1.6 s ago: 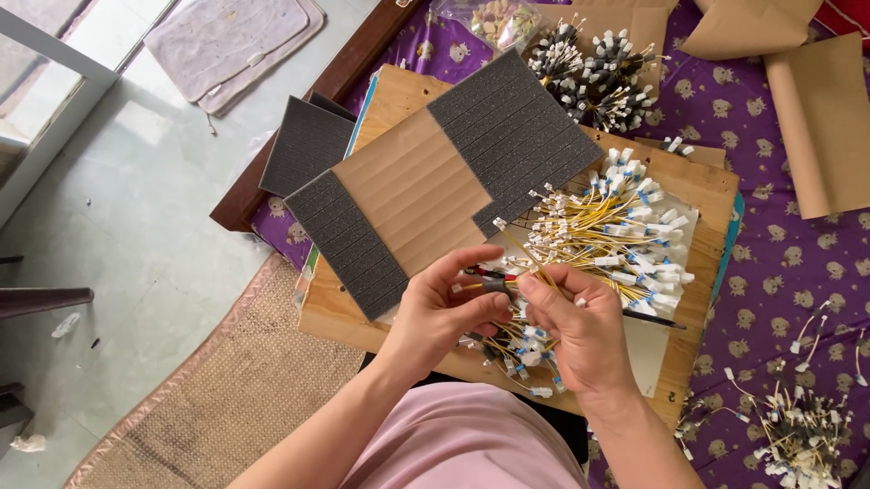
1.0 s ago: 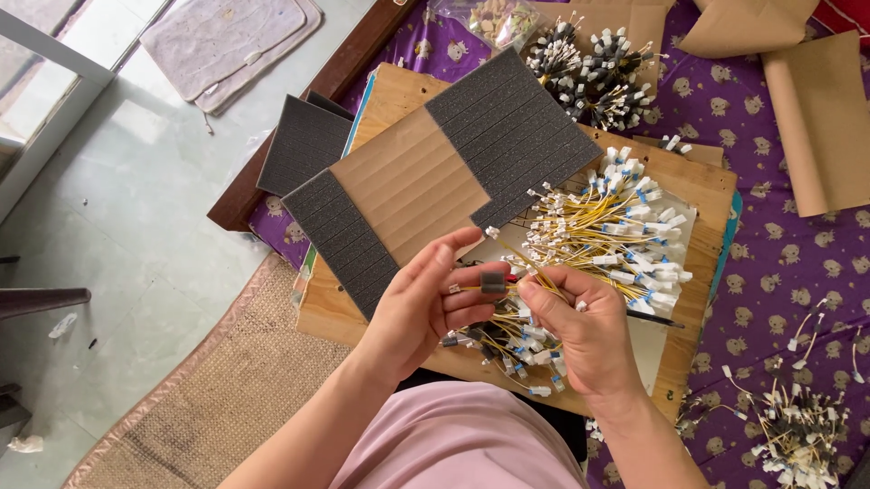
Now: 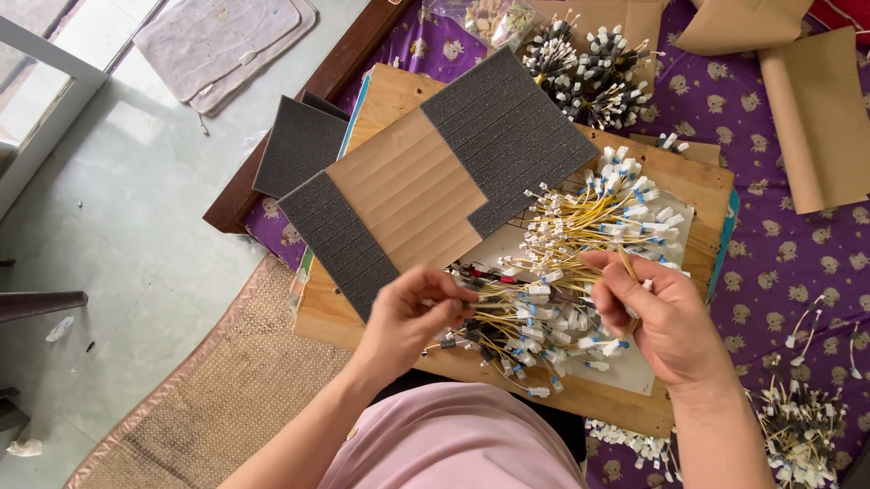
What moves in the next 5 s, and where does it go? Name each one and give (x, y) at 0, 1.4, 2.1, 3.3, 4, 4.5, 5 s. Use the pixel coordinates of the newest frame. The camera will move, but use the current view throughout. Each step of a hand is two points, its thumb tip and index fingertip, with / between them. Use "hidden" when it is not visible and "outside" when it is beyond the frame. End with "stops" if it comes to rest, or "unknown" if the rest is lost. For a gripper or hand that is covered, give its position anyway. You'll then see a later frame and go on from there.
yellow wire with white connectors: (629, 269) (505, 289) (499, 285) (508, 301) (507, 300) (508, 323) hidden
small gray foam piece: hidden (490, 214) (482, 291) (492, 309) (496, 298) hidden hidden
left hand: (458, 304)/(458, 297) (495, 229)/(492, 216) (482, 298)/(454, 285) (481, 291)/(497, 294) (495, 327)/(491, 256) (495, 325)/(493, 314) (523, 316)/(520, 307)
right hand: (606, 271)/(580, 268) (529, 296)/(516, 295) (514, 288)/(507, 293) (521, 306)/(519, 304) (523, 305)/(520, 313) (566, 276)/(546, 261) (551, 288)/(502, 259)

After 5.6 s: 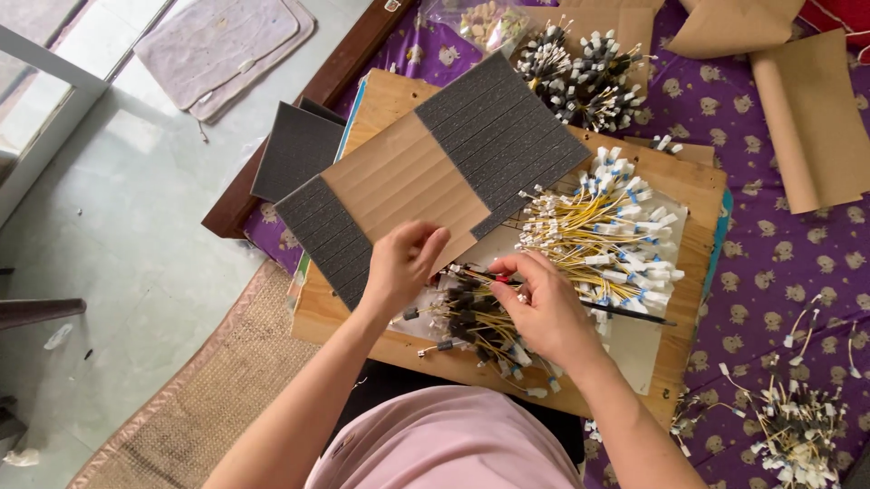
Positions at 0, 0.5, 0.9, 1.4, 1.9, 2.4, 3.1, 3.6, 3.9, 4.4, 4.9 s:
yellow wire with white connectors: (489, 281) (492, 283) (490, 277) (491, 280) (497, 288) (497, 296) (492, 310) (484, 315) hidden hidden hidden
small gray foam piece: (483, 228) (485, 242) (454, 285) (478, 280) (482, 284) (486, 293) hidden hidden hidden hidden hidden
left hand: (448, 231)/(446, 231) (487, 212)/(487, 232) (451, 298)/(436, 261) (485, 288)/(450, 281) (467, 287)/(496, 288) (480, 304)/(476, 250) (502, 319)/(503, 281) (515, 313)/(502, 293) (453, 267)/(446, 274) (441, 136)/(418, 127) (441, 99)/(431, 114)
right hand: (494, 287)/(489, 271) (499, 287)/(497, 273) (503, 294)/(493, 280) (503, 292)/(494, 278) (508, 295)/(507, 291) (510, 307)/(507, 307) (510, 309)/(496, 319) (485, 348)/(495, 241) (484, 281)/(477, 248) (497, 286)/(490, 268) (498, 281)/(491, 271)

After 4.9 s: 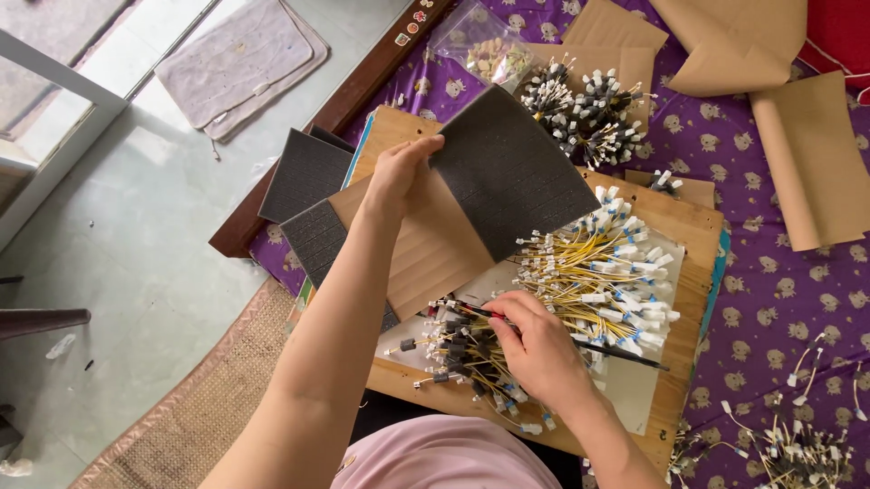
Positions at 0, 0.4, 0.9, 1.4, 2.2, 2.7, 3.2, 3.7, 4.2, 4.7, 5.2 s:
yellow wire with white connectors: (487, 314) (485, 312) (487, 313) (488, 312) (498, 340) (493, 343) (495, 348) (483, 344) hidden hidden hidden
yellow wire with white connectors: hidden hidden hidden hidden hidden hidden hidden hidden hidden (575, 293) (539, 303)
small gray foam piece: hidden (433, 131) (463, 325) (478, 320) (488, 320) (480, 336) (484, 347) (461, 340) hidden hidden hidden
left hand: (441, 140)/(432, 154) (441, 127)/(405, 151) (459, 335)/(449, 330) (475, 326)/(461, 328) (441, 297)/(486, 322) (474, 348)/(469, 287) (477, 367)/(480, 298) (464, 351)/(471, 328) (429, 246)/(426, 243) (461, 177)/(442, 156) (447, 175)/(420, 157)
right hand: (493, 321)/(486, 310) (492, 321)/(487, 307) (493, 324)/(487, 313) (494, 324)/(488, 311) (512, 347)/(510, 352) (503, 354)/(504, 358) (506, 349)/(512, 361) (585, 267)/(576, 255) (589, 268)/(589, 260) (570, 291)/(564, 277) (506, 303)/(500, 293)

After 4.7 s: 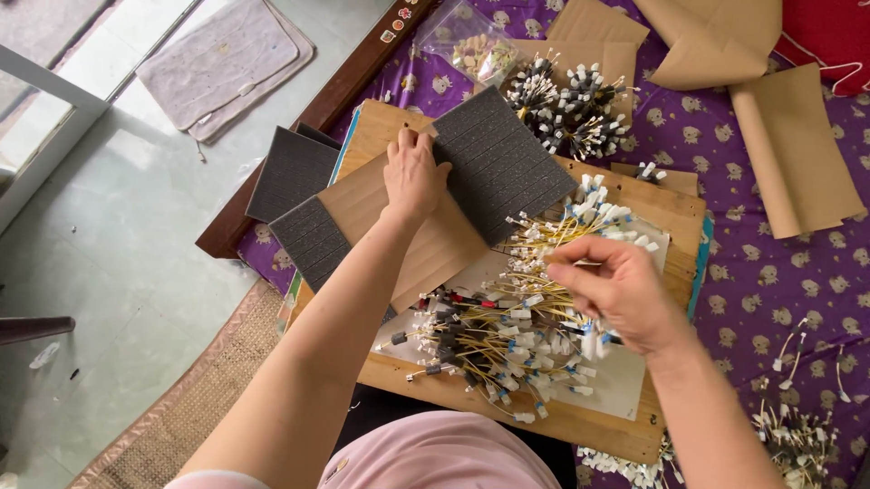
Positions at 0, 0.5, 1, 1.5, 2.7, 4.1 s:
yellow wire with white connectors: (560, 276) (525, 287) (501, 293) (484, 294) (485, 305) (483, 333)
small gray foam piece: hidden hidden (418, 139) (384, 202) (470, 304) (467, 333)
left hand: (447, 169)/(428, 149) (434, 167)/(406, 150) (440, 143)/(412, 148) (380, 211)/(374, 198) (471, 300)/(451, 307) (476, 349)/(470, 301)
right hand: (555, 274)/(549, 261) (493, 288)/(487, 278) (475, 297)/(470, 290) (468, 306)/(467, 287) (487, 320)/(485, 300) (490, 331)/(486, 330)

